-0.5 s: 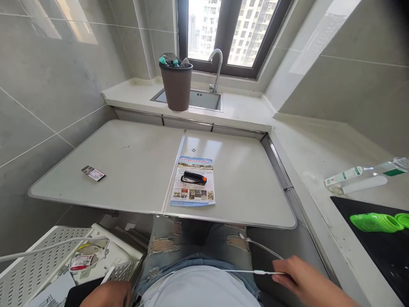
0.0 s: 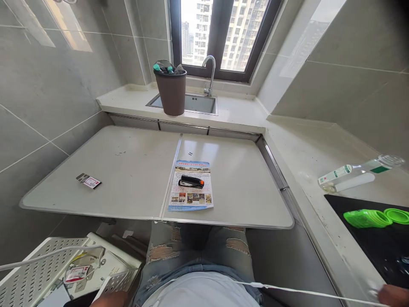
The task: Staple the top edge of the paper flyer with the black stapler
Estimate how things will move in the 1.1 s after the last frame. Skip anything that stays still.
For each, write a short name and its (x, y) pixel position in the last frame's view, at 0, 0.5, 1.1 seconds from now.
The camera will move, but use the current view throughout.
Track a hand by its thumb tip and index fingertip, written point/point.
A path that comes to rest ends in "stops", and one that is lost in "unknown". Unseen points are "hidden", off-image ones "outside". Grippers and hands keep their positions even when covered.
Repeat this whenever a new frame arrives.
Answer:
thin white earphone cable: (249, 262) (241, 252) (204, 230)

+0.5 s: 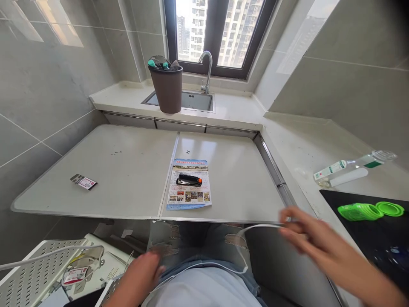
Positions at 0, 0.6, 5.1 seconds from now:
thin white earphone cable: (240, 248) (204, 228) hidden
left hand: (160, 270)/(162, 269) (202, 216)/(201, 210) (172, 187)/(172, 178)

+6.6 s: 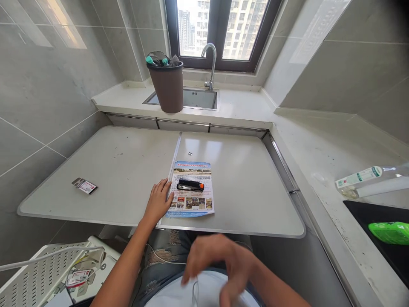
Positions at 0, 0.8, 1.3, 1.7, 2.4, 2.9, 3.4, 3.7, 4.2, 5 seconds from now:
black stapler with orange button: (190, 185) (203, 184) (215, 179) (213, 176) stops
colorful paper flyer: (190, 189) (204, 190) (217, 190) stops
left hand: (172, 192)/(172, 183) (171, 191)/(172, 183) (202, 182)/(204, 174) (200, 182)/(204, 175) (202, 181)/(202, 177) (202, 180)/(202, 177) (202, 181)/(202, 178) (202, 180)/(202, 177) (201, 176)/(200, 174) (198, 170)/(202, 168)
right hand: (205, 296)/(188, 255) (205, 189)/(206, 186) (217, 182)/(218, 178) (217, 177)/(215, 172) (223, 172)/(217, 174) (223, 174)/(219, 173) (223, 175)/(221, 173) (223, 173)/(222, 173) (213, 180)/(214, 177) (216, 178)/(209, 178)

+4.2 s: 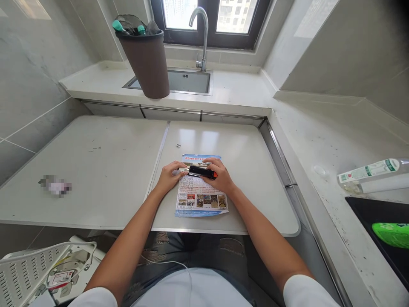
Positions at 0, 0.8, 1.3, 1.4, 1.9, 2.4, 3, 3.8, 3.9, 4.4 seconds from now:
black stapler with orange button: (202, 171) (200, 170) (213, 163) (209, 165) (209, 171) stops
small strip of staples: hidden hidden hidden hidden (193, 178) (197, 174) (214, 160) (232, 146) stops
left hand: (188, 171)/(188, 169) (184, 165)/(189, 162) (181, 163)/(180, 159) (183, 165)/(182, 160) (194, 179)/(191, 176) (189, 176)/(191, 176) (180, 164)/(182, 172) (174, 160)/(176, 166) (172, 160)/(174, 165) (177, 154)/(180, 149)
right hand: (201, 175)/(203, 172) (205, 173)/(196, 174) (212, 167)/(214, 160) (208, 170)/(210, 163) (203, 175)/(206, 165) (205, 174)/(200, 176) (232, 157)/(229, 159) (235, 159)/(233, 161) stops

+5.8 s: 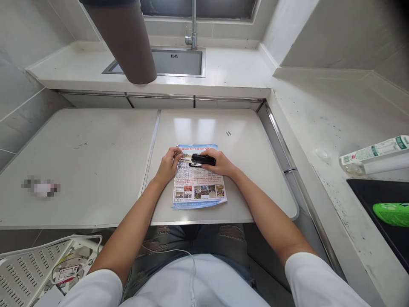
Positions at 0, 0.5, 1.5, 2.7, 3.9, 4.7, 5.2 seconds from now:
black stapler with orange button: (203, 160) (203, 160) (203, 160) (203, 160) (206, 166) (233, 142) (227, 150)
left hand: (181, 154)/(181, 153) (186, 158)/(188, 156) (189, 161)/(190, 162) (189, 160)/(189, 162) (194, 167)/(191, 163) (189, 160)/(189, 152) (182, 156)/(185, 152)
right hand: (202, 166)/(200, 158) (201, 166)/(200, 159) (201, 166)/(199, 159) (201, 166)/(199, 159) (205, 172)/(201, 164) (236, 143)/(231, 134) (229, 151)/(221, 145)

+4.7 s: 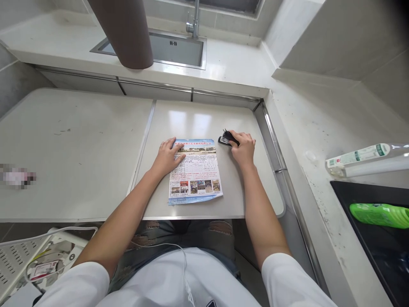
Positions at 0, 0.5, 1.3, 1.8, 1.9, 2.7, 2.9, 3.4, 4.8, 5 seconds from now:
black stapler with orange button: (229, 139) (222, 147) (218, 151) (217, 152) (216, 152) (214, 154) (210, 156) (207, 155) (199, 156) (199, 156)
colorful paper flyer: (195, 171) (186, 170) (187, 174) (186, 175) (185, 175) (182, 178) (178, 180) (179, 180) stops
left hand: (184, 154)/(184, 147) (177, 151)/(180, 146) (167, 145)/(171, 145) (181, 153)/(185, 148) (189, 162)/(195, 157) (194, 174)/(204, 164) stops
right hand: (232, 140)/(228, 131) (225, 148)/(217, 141) (217, 150)/(212, 146) (215, 152)/(209, 147) (214, 153)/(208, 147) (213, 156)/(204, 148) (210, 157)/(200, 149) (209, 157)/(199, 149) (202, 157)/(191, 150) (203, 158)/(191, 151)

